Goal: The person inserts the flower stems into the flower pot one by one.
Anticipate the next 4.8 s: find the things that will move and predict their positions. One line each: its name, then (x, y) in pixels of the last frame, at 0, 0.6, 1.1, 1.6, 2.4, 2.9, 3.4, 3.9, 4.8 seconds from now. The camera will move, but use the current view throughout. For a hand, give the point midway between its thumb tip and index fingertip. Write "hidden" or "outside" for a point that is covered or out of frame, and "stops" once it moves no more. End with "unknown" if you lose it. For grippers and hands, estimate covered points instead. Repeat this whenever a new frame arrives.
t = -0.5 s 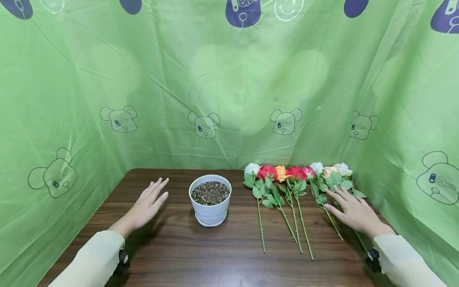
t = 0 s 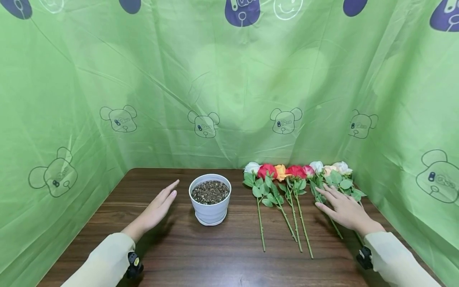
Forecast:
white rose: (256, 191) (256, 191) (256, 191) (256, 191) (256, 191) (255, 185) (249, 167) (243, 140) (219, 121)
left hand: (175, 187) (190, 187) stops
right hand: (317, 198) (302, 197) (282, 200) (263, 207) (257, 211) (256, 210) (252, 197) (241, 176) (208, 160)

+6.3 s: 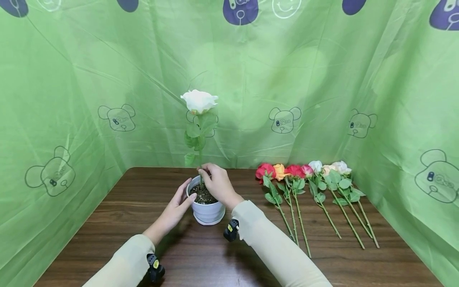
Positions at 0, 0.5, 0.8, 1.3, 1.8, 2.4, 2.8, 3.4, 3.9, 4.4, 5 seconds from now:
right hand: (197, 171) (196, 175) (195, 176) (196, 178) (197, 178) (195, 180) (194, 179) (198, 179) (212, 179) (232, 186) (260, 197)

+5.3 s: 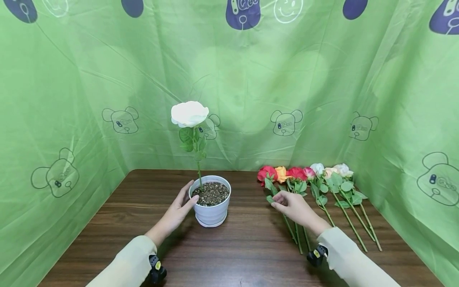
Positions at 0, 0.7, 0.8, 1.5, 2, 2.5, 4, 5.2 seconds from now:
red rose: (273, 190) (275, 196) (275, 196) (275, 194) (270, 184) (265, 166) (235, 126) (216, 139)
right hand: (272, 204) (282, 217) (282, 217) (282, 215) (277, 207) (268, 196) (231, 161) (208, 167)

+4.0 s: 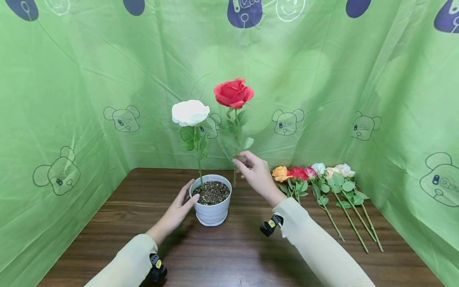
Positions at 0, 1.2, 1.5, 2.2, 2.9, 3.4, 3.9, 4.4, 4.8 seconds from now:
red rose: (235, 125) (218, 139) (215, 138) (209, 142) (212, 141) (208, 142) stops
right hand: (232, 160) (209, 166) (207, 167) (205, 170) (206, 171) (205, 173) (206, 175) stops

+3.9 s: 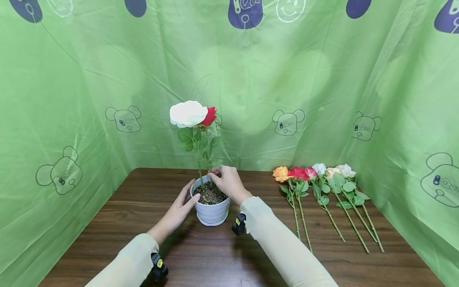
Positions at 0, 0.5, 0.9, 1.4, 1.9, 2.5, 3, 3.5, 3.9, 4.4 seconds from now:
right hand: (207, 175) (209, 176) (209, 178) (208, 178) (208, 179) (211, 176) (217, 176) (226, 181) (241, 186) (265, 195)

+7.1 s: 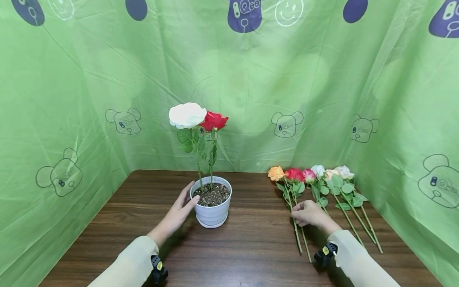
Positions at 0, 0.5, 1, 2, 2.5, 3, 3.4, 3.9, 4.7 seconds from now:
orange rose: (288, 194) (287, 188) (288, 172) (275, 147) (263, 133) (255, 120) (248, 117) (241, 124) (231, 127)
right hand: (292, 216) (291, 211) (289, 201) (272, 182) (257, 170) (244, 160) (231, 157) (225, 160) (219, 163)

